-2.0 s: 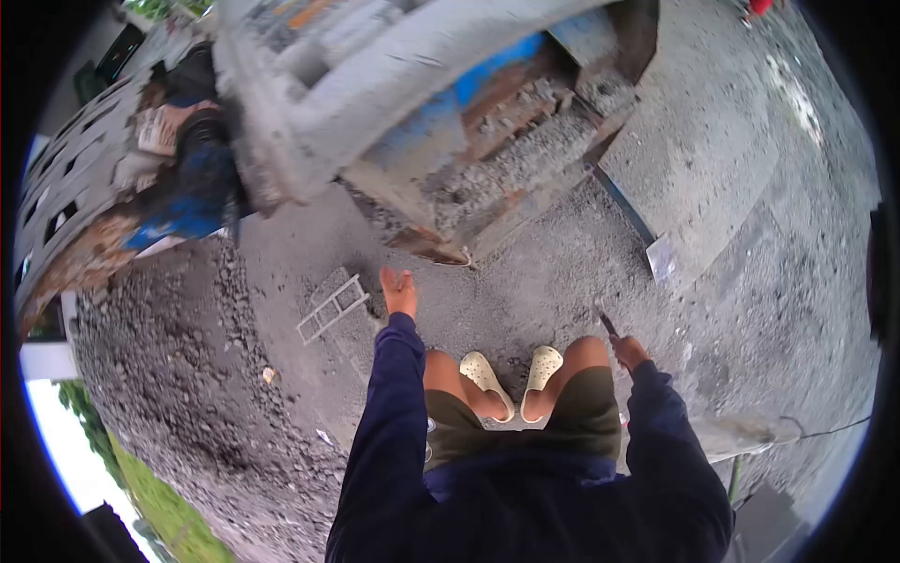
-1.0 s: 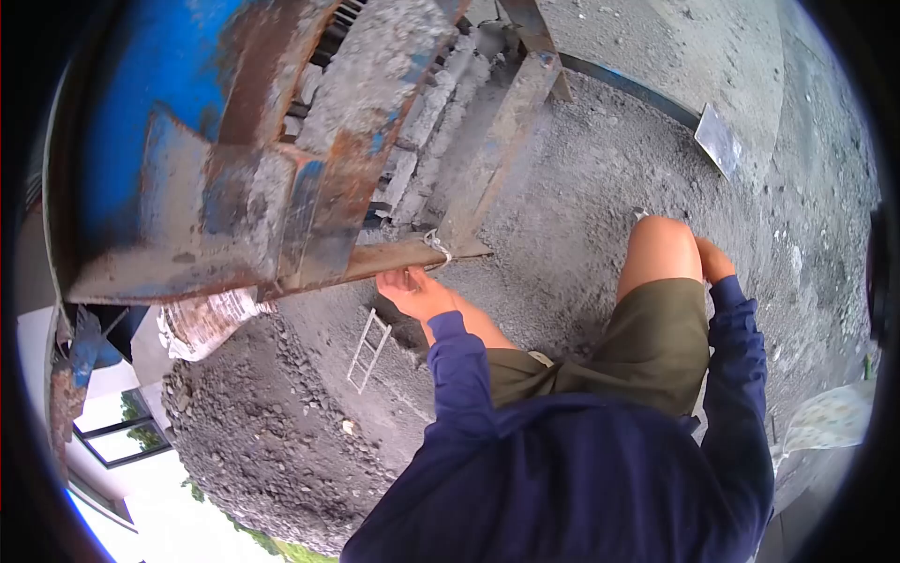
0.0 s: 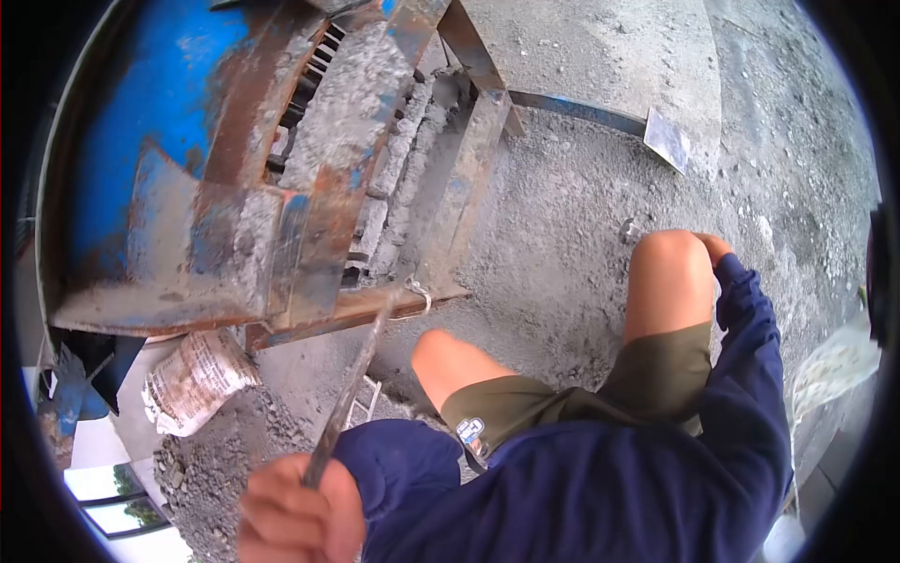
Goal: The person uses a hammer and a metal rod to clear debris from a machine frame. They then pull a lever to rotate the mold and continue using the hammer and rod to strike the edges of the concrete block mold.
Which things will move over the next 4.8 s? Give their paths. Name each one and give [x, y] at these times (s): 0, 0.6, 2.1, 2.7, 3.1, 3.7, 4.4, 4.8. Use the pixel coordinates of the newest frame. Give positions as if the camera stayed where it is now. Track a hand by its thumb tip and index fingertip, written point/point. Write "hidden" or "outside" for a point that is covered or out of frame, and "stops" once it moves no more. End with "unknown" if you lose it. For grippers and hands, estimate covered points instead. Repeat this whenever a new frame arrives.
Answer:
claw hammer with dark handle: [633, 229] [669, 230] [708, 163] [656, 210] [665, 209] [741, 234] [737, 222] [722, 243]
metal chisel rod: [349, 394] [498, 194] [475, 172] [419, 204] [422, 197] [444, 226] [418, 215] [419, 217]
left hand: outside [610, 265]/[541, 247] [507, 159]/[494, 151] [495, 174]/[477, 172] [482, 173]/[462, 173] [503, 216]/[504, 220] [484, 198]/[476, 199] [491, 201]/[481, 202]
right hand: [703, 305]/[700, 295] [683, 248]/[686, 248] [736, 234]/[709, 235] [681, 312]/[676, 295] [672, 323]/[679, 315] [747, 271]/[693, 268] [746, 256]/[690, 262] [724, 292]/[676, 275]

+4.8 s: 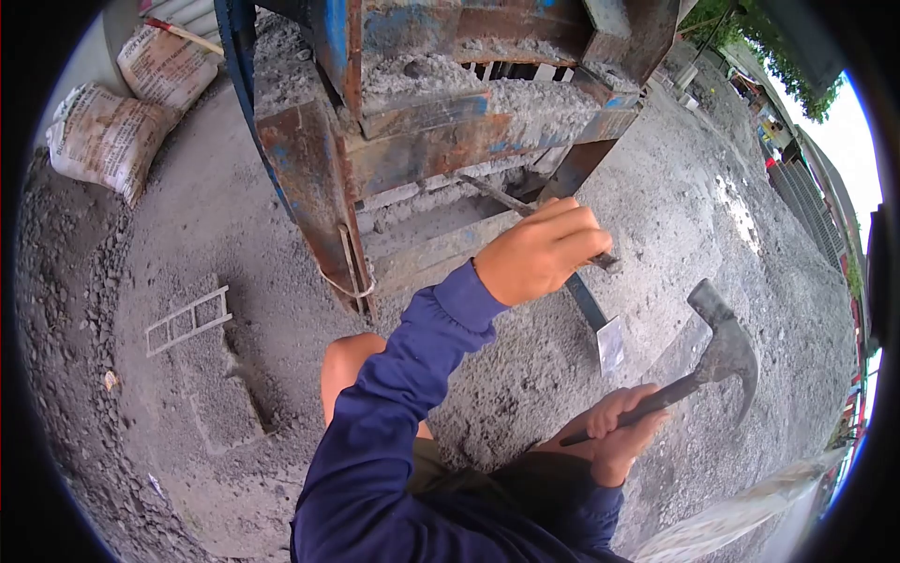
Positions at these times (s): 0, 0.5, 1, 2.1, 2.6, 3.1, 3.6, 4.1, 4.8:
claw hammer with dark handle: [683, 387] [731, 430] [713, 434] [716, 447] [690, 433] [684, 432] [694, 506] [578, 356] [703, 480]
metal chisel rod: [536, 217] [540, 214] [530, 209] [552, 221] [522, 215] [494, 207] [500, 209] [492, 204] [493, 212]
left hand: [584, 256]/[602, 247] [584, 249]/[603, 242] [576, 246]/[599, 238] [588, 271]/[607, 272] [569, 264]/[575, 259] [552, 263]/[528, 246] [563, 262]/[541, 249] [553, 240]/[529, 230] [563, 257]/[536, 250]
right hand: [674, 416]/[629, 402] [696, 444]/[645, 417] [674, 459]/[636, 429] [685, 470]/[656, 432] [658, 466]/[627, 418] [626, 458]/[598, 414] [618, 461]/[605, 436] [574, 423]/[565, 415] [651, 503]/[631, 443]

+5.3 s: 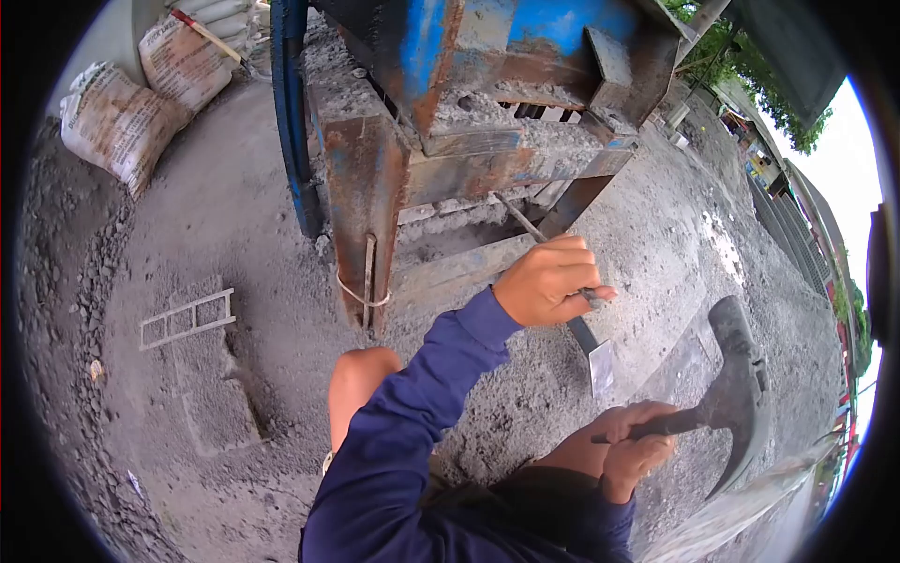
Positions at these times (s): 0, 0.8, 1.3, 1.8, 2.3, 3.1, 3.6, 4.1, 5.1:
claw hammer with dark handle: [692, 418] [670, 398] [633, 368] [625, 383] [580, 341] [616, 360] [683, 395] [688, 417] [649, 336]
metal chisel rod: [544, 243] [499, 225] [477, 217] [471, 224] [487, 225] [508, 221] [515, 229] [534, 235] [556, 218]
left hand: [608, 300]/[584, 291] [540, 243]/[514, 250] [490, 216]/[469, 233] [503, 218]/[475, 235] [517, 227]/[495, 232] [561, 230]/[532, 242] [586, 254]/[555, 256] [599, 269]/[570, 266] [619, 242]/[595, 241]
right hand: [670, 447]/[640, 415] [624, 428]/[608, 401] [623, 401]/[585, 401] [593, 393]/[563, 383] [553, 391]/[559, 382] [598, 417]/[594, 408] [666, 434]/[634, 416] [670, 449]/[641, 430] [647, 380]/[609, 390]

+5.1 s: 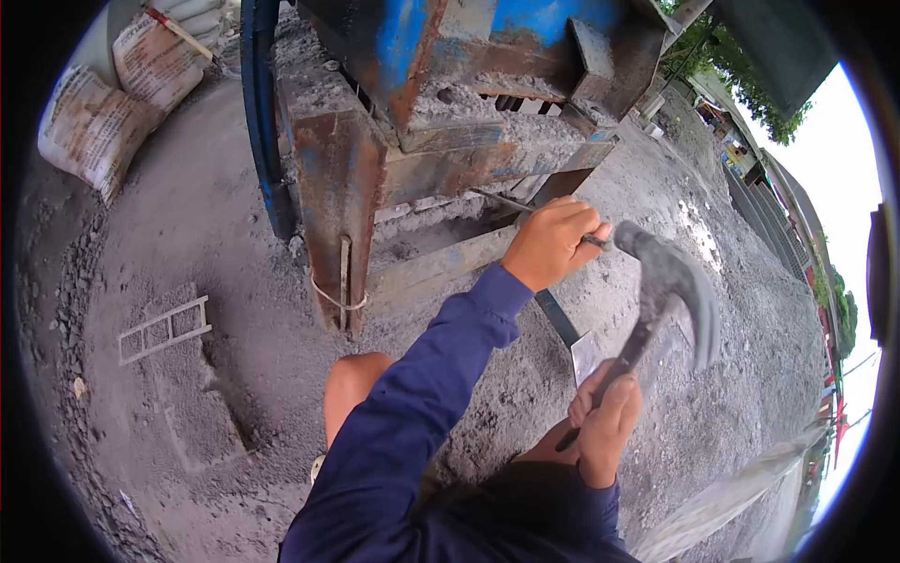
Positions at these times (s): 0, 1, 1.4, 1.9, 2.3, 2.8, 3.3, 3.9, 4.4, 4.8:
claw hammer with dark handle: [640, 335] [724, 410] [729, 420] [651, 327] [647, 334] [638, 346] [636, 402] [606, 384] [633, 399] [637, 406]
metal chisel rod: [540, 215] [552, 226] [548, 209] [553, 216] [550, 214] [549, 233] [556, 250] [558, 253] [548, 264] [554, 268]
left hand: [606, 239]/[582, 238] [614, 246]/[603, 240] [613, 237]/[609, 224] [613, 247]/[608, 235] [615, 245]/[608, 234] [604, 278]/[602, 268] [602, 295]/[601, 291] [594, 294]/[586, 293] [583, 308]/[570, 306] [597, 309]/[582, 313]
right hand: [640, 380]/[600, 390] [698, 436]/[660, 397] [702, 443]/[667, 400] [644, 362]/[611, 369] [653, 385]/[617, 383] [636, 389]/[600, 395] [621, 430]/[584, 421] [604, 415]/[573, 418] [629, 417]/[588, 413] [634, 422]/[594, 416]

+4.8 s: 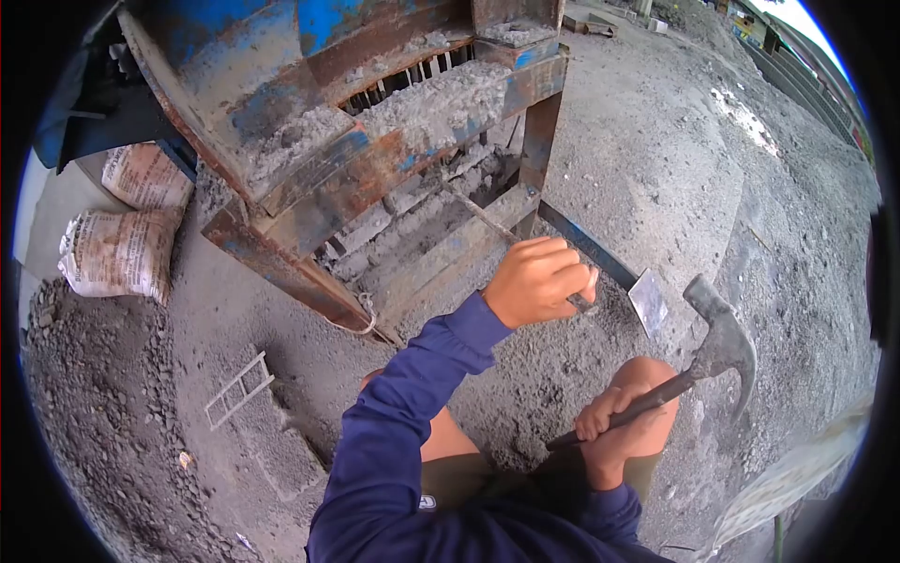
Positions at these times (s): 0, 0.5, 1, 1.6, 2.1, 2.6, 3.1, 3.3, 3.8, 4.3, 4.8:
claw hammer with dark handle: [674, 387] [675, 388] [636, 284] [496, 228] [508, 232] [708, 285] [450, 235] [484, 262] [559, 267] [567, 264] [737, 399]
metal chisel rod: [516, 243] [526, 240] [473, 309] [379, 372] [346, 384] [349, 376] [346, 378] [346, 379] [439, 315] [448, 273] [469, 240]
left hand: [590, 276]/[566, 288] [596, 273]/[572, 286] [518, 332]/[485, 350] [412, 407]/[386, 417] [373, 418]/[357, 428] [376, 405]/[355, 421] [369, 377]/[353, 398] [366, 372]/[354, 394] [518, 384]/[467, 377] [513, 283]/[483, 307] [510, 215]/[489, 251]
right hand: [667, 411]/[619, 404] [668, 413]/[619, 407] [649, 301]/[608, 322] [502, 240]/[490, 267] [516, 249]/[487, 250] [711, 298]/[672, 264] [449, 242]/[452, 269] [482, 275]/[484, 298] [554, 285]/[542, 307] [566, 286]/[551, 308] [655, 429]/[624, 389]

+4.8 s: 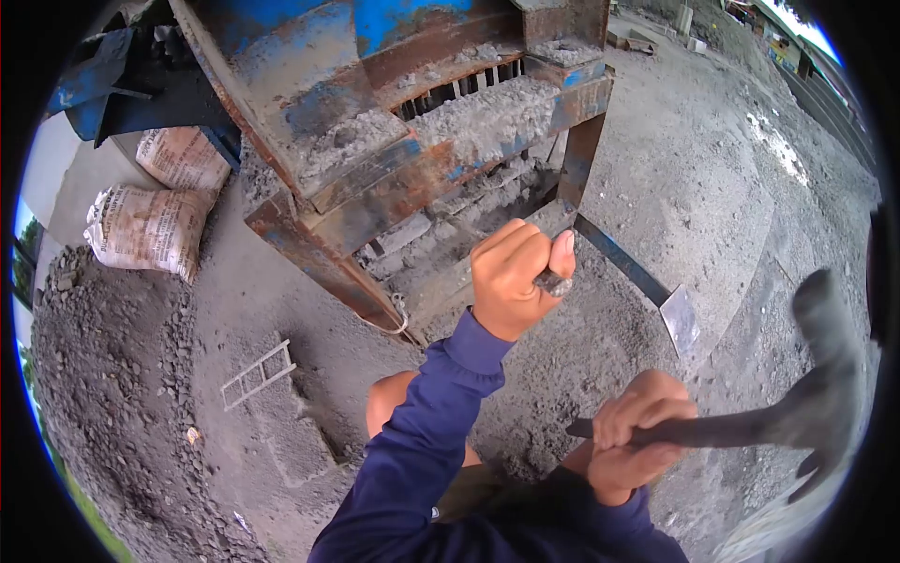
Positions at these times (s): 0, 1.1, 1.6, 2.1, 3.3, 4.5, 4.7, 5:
claw hammer with dark handle: [745, 428] [682, 394] [676, 389] [586, 386] [479, 450] [498, 450] [569, 415] [663, 343]
metal chisel rod: [512, 255] [509, 271] [468, 248] [410, 253] [439, 267] [421, 265] [419, 264] [498, 244]
left hand: [553, 234]/[531, 267] [584, 271]/[551, 299] [531, 272]/[481, 273] [440, 257]/[416, 275] [469, 261]/[440, 279] [433, 242]/[423, 271] [363, 277]/[375, 304] [495, 242]/[490, 265]
right hand: [667, 449]/[643, 410] [639, 437]/[623, 409] [658, 428]/[630, 408] [568, 424]/[569, 418] [526, 453]/[563, 434] [537, 469]/[566, 447] [588, 447]/[597, 432] [656, 391]/[638, 406]

